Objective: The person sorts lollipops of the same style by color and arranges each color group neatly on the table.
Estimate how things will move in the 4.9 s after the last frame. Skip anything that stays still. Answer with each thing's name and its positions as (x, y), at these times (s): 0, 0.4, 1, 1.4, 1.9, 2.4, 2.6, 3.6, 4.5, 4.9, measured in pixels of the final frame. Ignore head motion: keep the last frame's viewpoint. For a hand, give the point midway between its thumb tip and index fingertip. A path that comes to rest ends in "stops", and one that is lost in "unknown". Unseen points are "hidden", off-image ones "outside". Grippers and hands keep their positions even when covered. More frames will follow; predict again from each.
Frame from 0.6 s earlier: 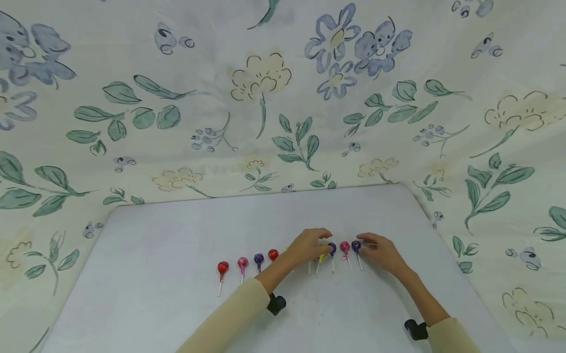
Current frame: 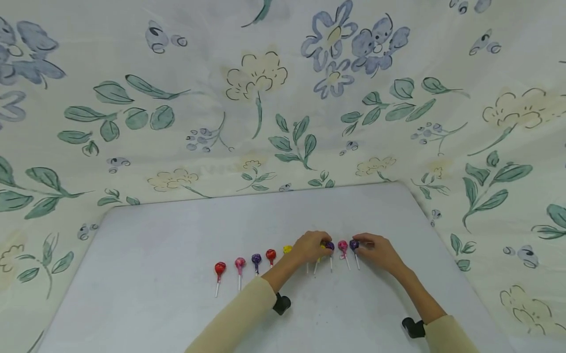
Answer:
purple lollipop: (355, 246) (357, 245) (378, 232) (377, 227) (369, 223) stops
purple lollipop: (330, 248) (329, 247) (331, 248) (331, 248) (331, 248) (335, 239) (337, 231) (353, 221) (356, 218) (359, 219)
left hand: (318, 245) (318, 244) (319, 245) (319, 245) (318, 245) (321, 235) (324, 229) (338, 217) (341, 213) (343, 215)
right hand: (339, 243) (342, 242) (363, 229) (361, 224) (355, 219) stops

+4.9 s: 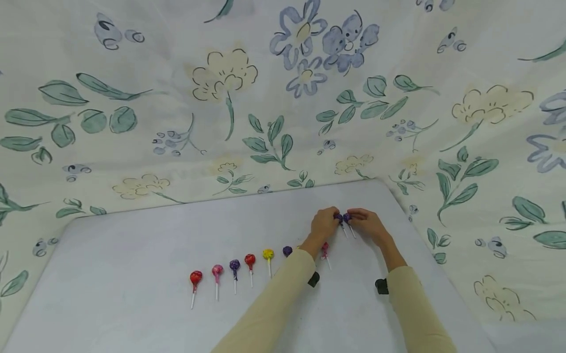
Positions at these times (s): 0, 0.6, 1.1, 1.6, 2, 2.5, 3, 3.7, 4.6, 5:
left hand: (323, 215) (325, 216) (324, 216) (322, 213) (314, 212) (293, 228) (260, 245) (204, 252) (205, 269) (205, 270)
right hand: (334, 215) (334, 215) (334, 215) (337, 213) (332, 216) (313, 240) (310, 246) stops

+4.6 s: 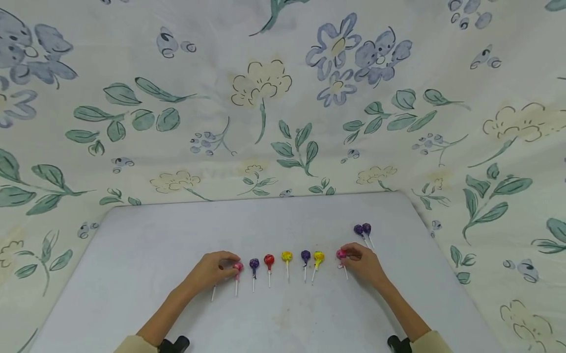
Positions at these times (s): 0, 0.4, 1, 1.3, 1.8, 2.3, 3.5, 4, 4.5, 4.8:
pink lollipop: (341, 256) (345, 254) (377, 254) stops
pink lollipop: (239, 268) (239, 268) (238, 269) (238, 269) (238, 268) (249, 259) (366, 257) (374, 255) stops
left hand: (227, 264) (226, 266) (226, 265) (226, 265) (226, 265) (238, 254) (351, 254) (357, 252) stops
right hand: (326, 254) (329, 252) (361, 249) stops

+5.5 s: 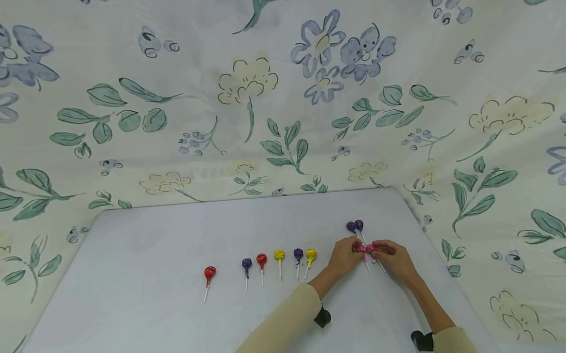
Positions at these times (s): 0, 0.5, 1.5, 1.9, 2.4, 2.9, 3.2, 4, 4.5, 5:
left hand: (348, 247) (347, 248) (345, 243) (343, 237) (322, 234) (289, 238) (274, 241) (267, 253) stops
right hand: (357, 246) (357, 245) (358, 244) (362, 241) (347, 236) (322, 245) (312, 247) (302, 251) stops

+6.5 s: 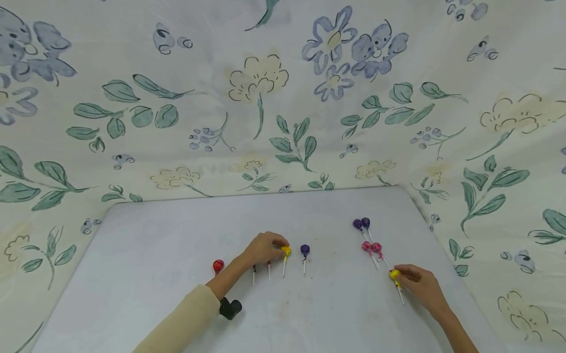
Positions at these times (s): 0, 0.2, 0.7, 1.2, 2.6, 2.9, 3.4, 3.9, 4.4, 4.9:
yellow lollipop: (287, 252) (286, 253) (298, 246) (347, 263) (384, 279) stops
left hand: (274, 248) (274, 248) (286, 243) (332, 259) (369, 274) (370, 273) (370, 273) (370, 274) (368, 273) (362, 270)

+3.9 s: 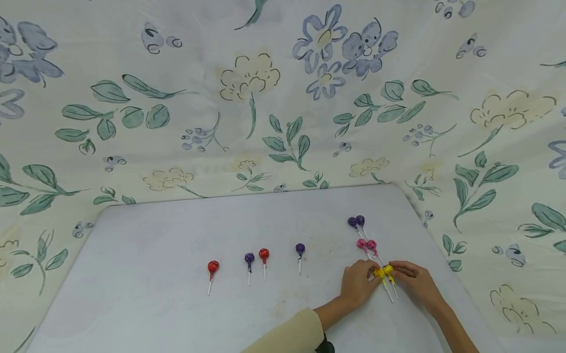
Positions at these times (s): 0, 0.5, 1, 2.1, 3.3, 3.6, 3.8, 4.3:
left hand: (365, 271) (363, 271) (357, 268) (311, 246) (237, 251) stops
right hand: (373, 264) (373, 263) (375, 261) (357, 239) (323, 242) (312, 242) (304, 242) (288, 247)

